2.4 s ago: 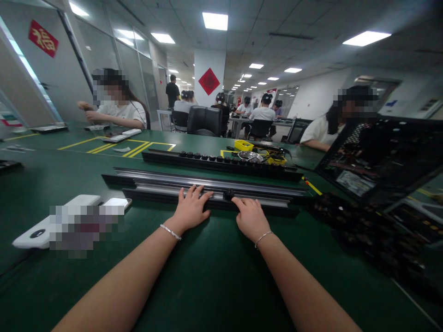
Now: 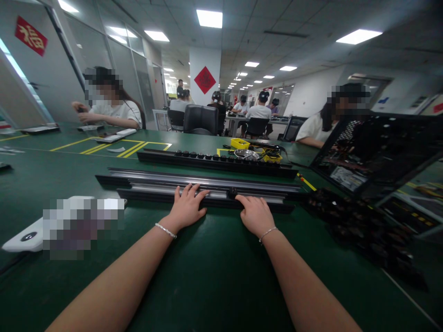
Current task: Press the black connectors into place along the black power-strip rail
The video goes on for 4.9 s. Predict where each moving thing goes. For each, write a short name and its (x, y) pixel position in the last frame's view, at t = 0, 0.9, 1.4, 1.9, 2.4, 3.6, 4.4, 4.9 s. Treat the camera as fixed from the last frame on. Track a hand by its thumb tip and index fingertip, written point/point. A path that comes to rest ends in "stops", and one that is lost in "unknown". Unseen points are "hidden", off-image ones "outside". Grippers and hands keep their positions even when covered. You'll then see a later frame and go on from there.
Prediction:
black socket connector: (232, 193) (241, 194) (247, 194) (251, 195) (252, 194) (261, 195) (268, 195) (270, 195)
right hand: (246, 210)/(236, 198) (255, 209)/(244, 199) (261, 209)/(251, 200) (264, 208)/(254, 200) (266, 208)/(256, 200) (273, 206)/(265, 202) (265, 209)/(257, 196) (267, 208)/(260, 196)

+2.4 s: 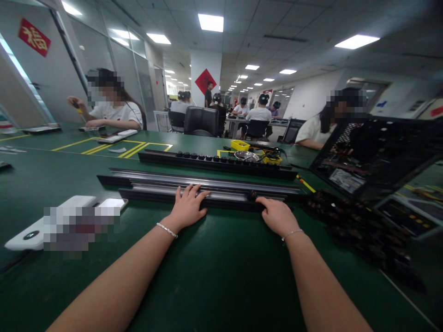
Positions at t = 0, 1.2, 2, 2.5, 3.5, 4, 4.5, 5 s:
black socket connector: (252, 196) (261, 196) (268, 196) (270, 196) (281, 198) (284, 197) (287, 199) (291, 199)
right hand: (266, 209)/(256, 202) (273, 207)/(264, 203) (265, 210)/(257, 197) (267, 209)/(260, 197) (276, 207)/(270, 197) (280, 207)/(273, 198) (282, 207)/(275, 198) (286, 212)/(278, 198)

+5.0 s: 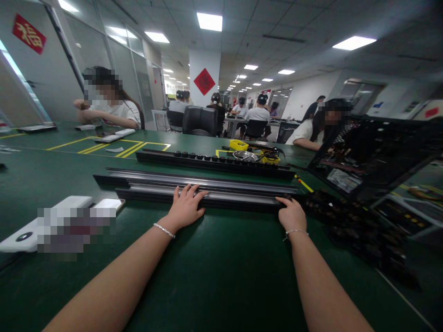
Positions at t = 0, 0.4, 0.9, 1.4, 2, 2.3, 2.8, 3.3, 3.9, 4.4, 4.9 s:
black power-strip rail with sockets: (215, 163) (215, 163) (215, 163) (215, 163) (215, 163) (219, 161) (215, 162) (213, 152) (200, 164) (190, 177) (187, 183)
black socket connector: (289, 198) (295, 199) (310, 206) hidden hidden hidden hidden hidden hidden hidden hidden
row of black socket connectors: (219, 160) (219, 160) (219, 160) (219, 160) (219, 160) (223, 158) (219, 158) (217, 148) (205, 159) (198, 174) (195, 179)
right hand: (284, 211)/(276, 198) (288, 211)/(284, 198) (294, 212)/(297, 203) (286, 203)/(291, 194) (232, 164)/(235, 154) (218, 167)/(219, 158) (215, 168)/(218, 161) (214, 159)/(217, 151) (201, 172)/(204, 162) (193, 189)/(198, 177) (189, 193)/(194, 182)

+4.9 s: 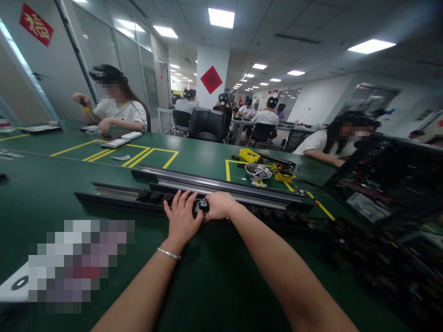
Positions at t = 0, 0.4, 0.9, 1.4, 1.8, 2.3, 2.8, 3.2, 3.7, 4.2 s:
black power-strip rail with sockets: (201, 209) (196, 210) (193, 210) (201, 212) (198, 211) (202, 215) (206, 221) (205, 225) (204, 223) (207, 224)
black socket connector: hidden hidden (292, 212) (276, 216) (255, 213) (245, 214) (244, 219) (249, 221) (252, 222) (256, 222)
row of black socket connectors: (210, 205) (208, 206) (210, 206) (195, 206) (175, 201) (167, 202) (166, 204) (164, 208) stops
left hand: (199, 210)/(196, 194) (198, 209)/(196, 196) (197, 208)/(194, 194) (210, 212)/(214, 196) (220, 220)/(226, 207) (229, 229)/(237, 213) (229, 237)/(240, 222) (228, 238)/(235, 218) (230, 234)/(235, 217) (230, 234)/(236, 217)
right hand: (203, 222)/(206, 205) (202, 220)/(205, 205) (284, 212)/(292, 207) (274, 221)/(278, 211) (259, 226)/(256, 210) (256, 230)/(249, 212) (256, 238)/(249, 226) (259, 237)/(259, 237) (250, 222)/(253, 215) (253, 222)/(256, 213)

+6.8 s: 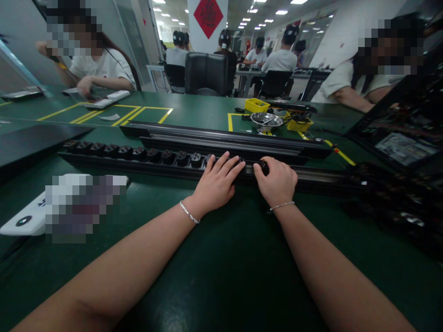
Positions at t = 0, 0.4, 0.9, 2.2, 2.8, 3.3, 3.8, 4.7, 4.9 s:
black socket connector: (264, 167) (266, 167) (271, 166) (283, 167) (287, 167) (291, 167) (296, 168) (299, 169) (301, 169)
right hand: (258, 166)/(261, 161) (261, 167)/(263, 163) (266, 168)/(269, 158) (276, 169)/(282, 158) (282, 169)/(288, 158) (283, 170)/(290, 158) (287, 170)/(297, 158) (292, 170)/(299, 158) (294, 170)/(301, 159)

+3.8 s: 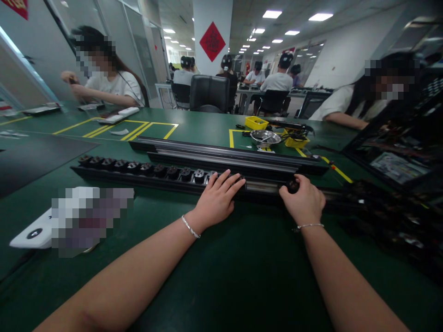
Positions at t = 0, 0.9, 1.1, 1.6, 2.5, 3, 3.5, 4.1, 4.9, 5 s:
black socket connector: (293, 185) (297, 187) (299, 186) (303, 187) (308, 187) (311, 188) (315, 189) (321, 190) (332, 192) (336, 192)
right hand: (285, 187)/(294, 176) (290, 188)/(296, 176) (292, 188)/(298, 177) (295, 188)/(302, 179) (301, 189)/(308, 181) (304, 189)/(311, 181) (308, 190)/(318, 182) (314, 191)/(325, 183) (324, 193)/(334, 186) (326, 192)/(336, 186)

